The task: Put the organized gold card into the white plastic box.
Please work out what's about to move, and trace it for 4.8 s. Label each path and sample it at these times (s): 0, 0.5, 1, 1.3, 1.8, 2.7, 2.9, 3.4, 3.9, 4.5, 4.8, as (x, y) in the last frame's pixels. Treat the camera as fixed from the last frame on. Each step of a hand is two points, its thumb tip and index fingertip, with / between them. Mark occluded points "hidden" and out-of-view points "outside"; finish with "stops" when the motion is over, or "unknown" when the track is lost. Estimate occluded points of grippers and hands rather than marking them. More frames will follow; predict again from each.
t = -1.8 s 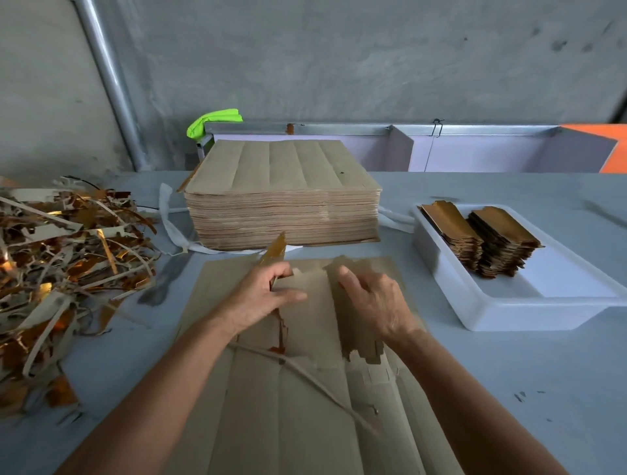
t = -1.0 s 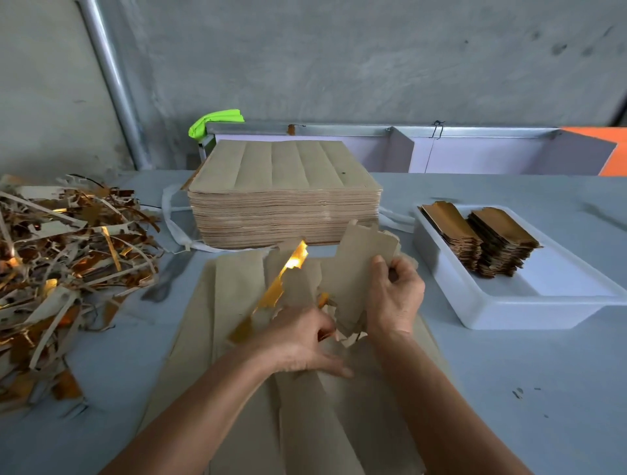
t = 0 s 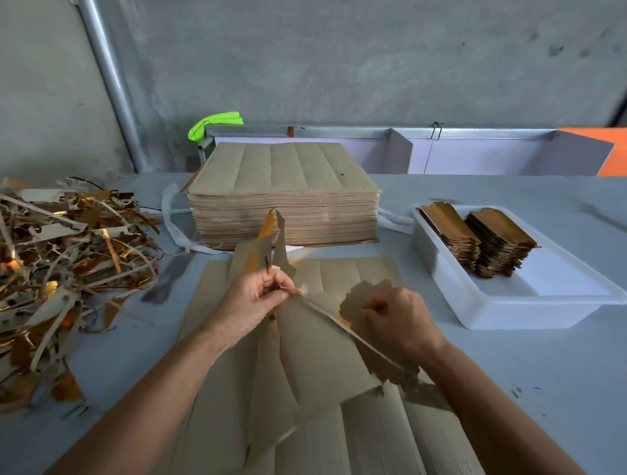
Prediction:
stack of gold die-cut cards: (377, 333) (385, 359) (380, 355) (387, 321) (401, 286) (415, 290) (380, 302) (396, 308) (404, 309) (411, 328) (415, 296)
gold-backed die-cut cardboard sheet: (294, 353) (300, 347) (291, 355) (289, 351) (311, 361) (300, 331) (305, 330) (333, 332) (322, 357) (358, 372) (371, 357)
left hand: (286, 296)/(294, 292) (282, 284)/(294, 283) (251, 286)/(261, 279) (245, 273)/(259, 266) (383, 332)/(345, 315) (323, 338)/(318, 345) (339, 360)/(345, 351) (378, 355)/(371, 370) (282, 220)/(296, 220) (321, 333)/(289, 304) (319, 319)/(305, 304)
right hand: (371, 305)/(365, 313) (340, 313)/(340, 334) (360, 311)/(367, 332) (412, 296)/(408, 318) (424, 285)/(416, 296) (441, 277)/(433, 265) (387, 297)/(393, 243) (389, 301)/(395, 303) (403, 302)/(414, 296) (397, 315)/(410, 311) (403, 293)/(408, 288)

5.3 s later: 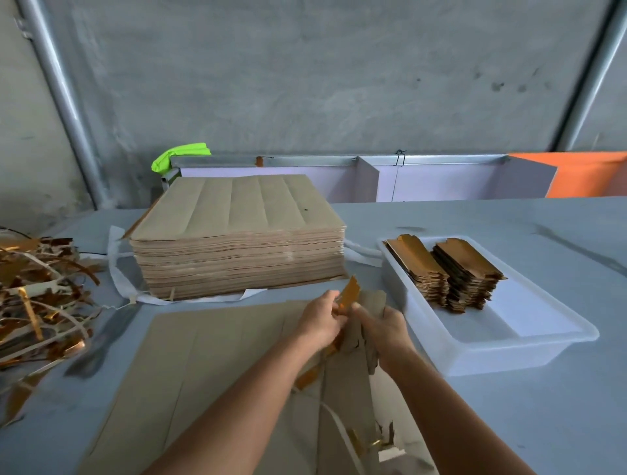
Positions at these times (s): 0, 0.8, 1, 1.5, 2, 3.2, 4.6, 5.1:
stack of gold die-cut cards: (371, 328) (339, 322) (351, 322) (355, 308) (394, 318) (397, 322) (322, 343) (323, 346)
gold-backed die-cut cardboard sheet: (345, 387) (328, 389) (318, 395) (326, 418) (282, 416) (288, 399) (284, 411) (278, 424)
left hand: (344, 313)/(338, 288) (326, 282)/(318, 257) (277, 259)/(289, 270) (297, 384)/(278, 347) (218, 320)/(222, 324) (276, 333)/(281, 335) (269, 354)/(268, 335) (230, 339)/(245, 335)
right hand: (348, 305)/(352, 314) (334, 321)/(333, 306) (351, 322)/(357, 311) (350, 312)/(359, 304) (388, 313)/(393, 313) (396, 318)/(404, 307) (330, 329)/(314, 272) (334, 327)/(338, 343)

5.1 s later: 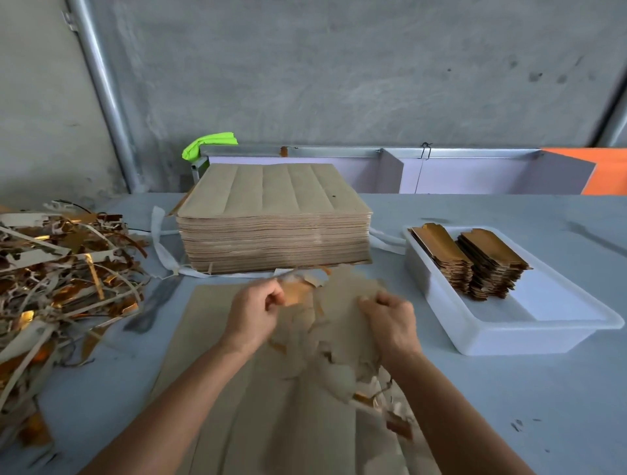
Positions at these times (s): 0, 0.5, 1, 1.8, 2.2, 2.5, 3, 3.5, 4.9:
stack of gold die-cut cards: (351, 318) (353, 299) (359, 307) (395, 300) (341, 335) (341, 362) (355, 349) (401, 335) (308, 417)
gold-backed die-cut cardboard sheet: (309, 382) (302, 399) (291, 404) (281, 403) (289, 404) (285, 405) (268, 400) (255, 396) (243, 407)
left hand: (266, 307)/(280, 304) (362, 371)/(330, 308) (321, 366)/(324, 342) (287, 360)/(276, 343) (293, 361)/(274, 366) (282, 357)/(268, 364) (338, 468)/(310, 366) (280, 392)/(289, 404) (292, 402)/(284, 400)
right hand: (361, 301)/(364, 316) (364, 283)/(369, 306) (380, 291)/(380, 302) (411, 291)/(396, 246) (329, 324)/(318, 325) (309, 337)/(340, 365) (358, 329)/(357, 346) (418, 314)/(430, 289) (280, 382)/(269, 382)

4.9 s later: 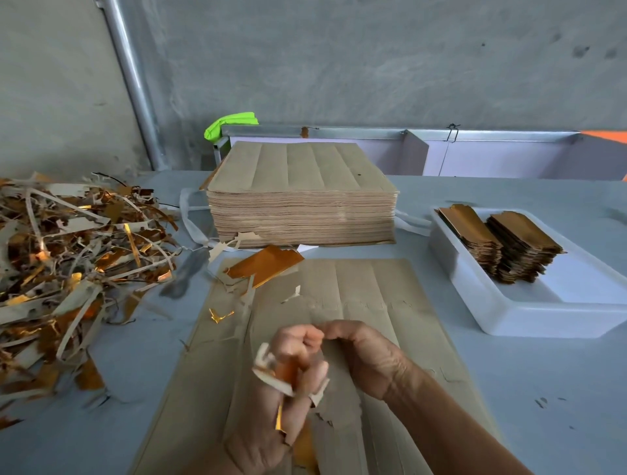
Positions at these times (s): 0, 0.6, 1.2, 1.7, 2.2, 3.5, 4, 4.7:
stack of gold die-cut cards: (338, 377) (342, 349) (342, 356) (385, 355) (340, 321) (370, 305) (355, 315) (380, 309)
gold-backed die-cut cardboard sheet: (279, 362) (253, 349) (282, 352) (257, 345) (281, 348) (275, 336) (294, 341) (272, 345)
left hand: (324, 361)/(317, 358) (205, 302)/(220, 325) (294, 330)/(301, 335) (238, 321)/(252, 308) (284, 383)/(308, 393) (262, 357)/(283, 303) (321, 341)/(325, 341) (218, 337)/(241, 319)
right hand: (311, 344)/(300, 344) (345, 336)/(355, 334) (343, 338)/(359, 341) (387, 337)/(396, 306) (342, 295)/(326, 301) (381, 301)/(370, 306) (355, 313)/(354, 296) (379, 294)/(382, 292)

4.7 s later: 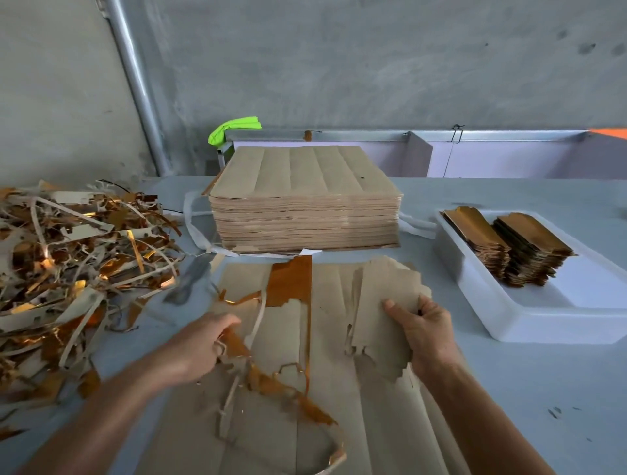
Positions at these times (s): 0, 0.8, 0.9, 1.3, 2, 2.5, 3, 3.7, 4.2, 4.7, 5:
stack of gold die-cut cards: (384, 315) (373, 300) (370, 301) (359, 302) (366, 313) (397, 285) (404, 297) (377, 324) (378, 330) (404, 341) (401, 343)
gold-backed die-cut cardboard sheet: (274, 353) (284, 337) (288, 335) (276, 347) (285, 363) (260, 385) (246, 378) (233, 380) stops
left hand: (220, 344)/(244, 326) (286, 277)/(281, 279) (287, 259)/(286, 262) (358, 296)/(358, 288) (358, 243)/(356, 250) (336, 293)/(313, 267) (257, 293)/(239, 273) (372, 350)/(369, 319) (382, 364)/(376, 330) (381, 353)/(390, 339) (359, 302)/(347, 302)
right hand: (383, 300)/(387, 298) (374, 290)/(379, 280) (379, 289)/(383, 267) (354, 273)/(354, 296) (371, 292)/(371, 307) (405, 269)/(404, 266) (409, 279)/(418, 252) (384, 342)/(385, 310) (387, 351)/(383, 333) (416, 343)/(410, 334) (424, 353)/(416, 327)

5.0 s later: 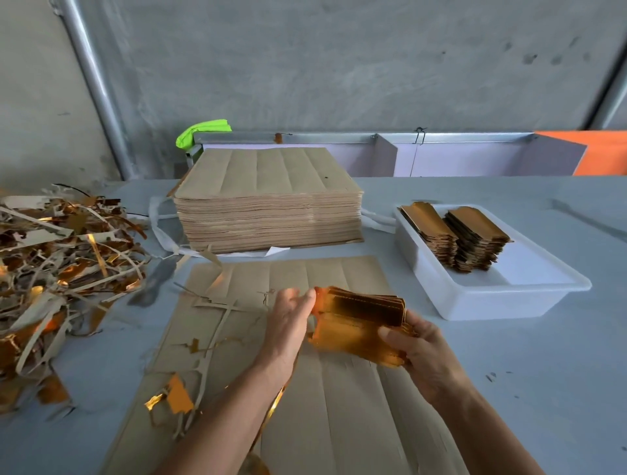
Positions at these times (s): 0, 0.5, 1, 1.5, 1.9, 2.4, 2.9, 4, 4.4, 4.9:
stack of gold die-cut cards: (358, 325) (353, 343) (352, 343) (358, 340) (351, 326) (365, 317) (372, 296) (461, 252) (486, 230) (498, 231)
left hand: (318, 290)/(309, 293) (332, 307)/(326, 330) (324, 312)/(327, 311) (335, 335)/(329, 321) (327, 319)/(323, 311) (335, 317)/(331, 310) (359, 299)/(360, 295) (440, 257)/(436, 247) (470, 248)/(461, 229) (486, 251)/(475, 232)
right hand: (377, 332)/(370, 310) (385, 317)/(372, 332) (398, 311)/(371, 335) (402, 309)/(372, 321) (393, 315)/(381, 303) (372, 327)/(374, 305) (390, 303)/(386, 301) (478, 264)/(484, 255) (503, 248)/(508, 242) (517, 249)/(521, 241)

